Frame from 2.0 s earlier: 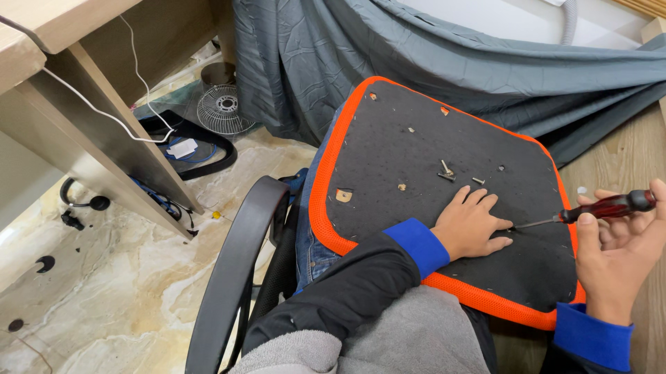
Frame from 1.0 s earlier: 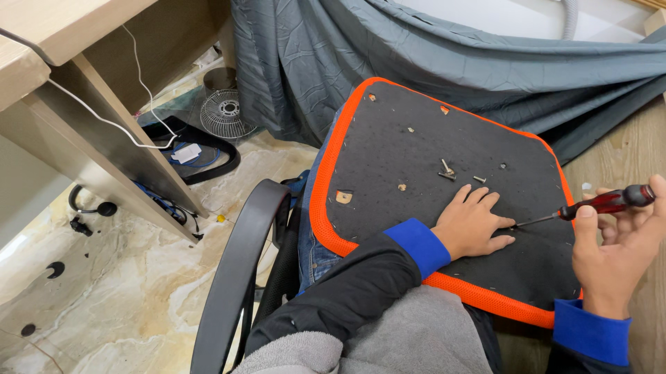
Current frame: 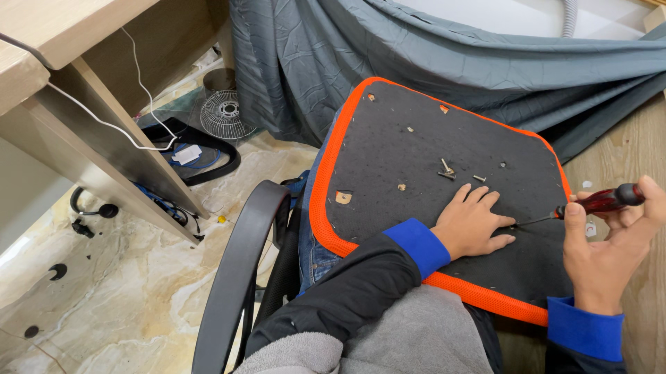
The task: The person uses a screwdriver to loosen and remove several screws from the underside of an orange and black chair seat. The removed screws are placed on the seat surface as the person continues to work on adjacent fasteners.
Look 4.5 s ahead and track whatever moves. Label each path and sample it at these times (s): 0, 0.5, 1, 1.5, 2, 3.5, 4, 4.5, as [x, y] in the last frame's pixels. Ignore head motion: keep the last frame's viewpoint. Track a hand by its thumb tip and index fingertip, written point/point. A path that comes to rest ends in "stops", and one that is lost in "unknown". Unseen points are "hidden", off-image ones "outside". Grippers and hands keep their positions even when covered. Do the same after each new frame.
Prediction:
left hand: [511, 241]/[511, 222] [510, 242]/[511, 222] [510, 242]/[511, 222] [510, 242]/[511, 222] [510, 242]/[510, 223] outside outside unknown
right hand: [573, 212]/[637, 190] [577, 212]/[649, 183] [577, 214]/[643, 188] [572, 213]/[640, 190] [574, 213]/[645, 186] stops

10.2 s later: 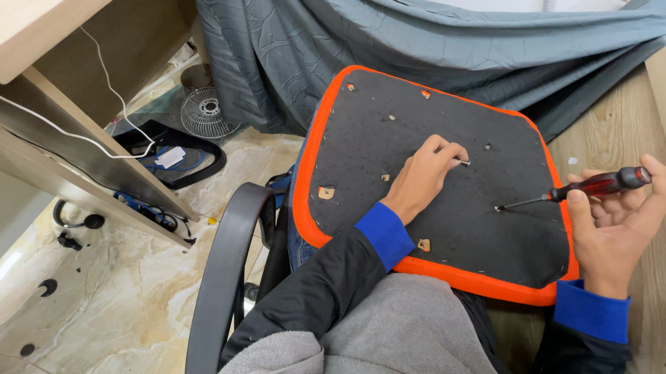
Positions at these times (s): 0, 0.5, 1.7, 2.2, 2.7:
red and black screwdriver: [578, 190] [577, 193] [474, 147] [426, 136] [422, 143]
small silver screw: [463, 162] [462, 163] [395, 177] [381, 169] [380, 170]
left hand: [457, 163]/[462, 159] [455, 167]/[452, 158] [392, 177]/[395, 172] stops
right hand: [572, 196]/[641, 166] [567, 195]/[643, 167] [473, 151]/[552, 118] [419, 144]/[479, 96] [411, 149]/[471, 102]

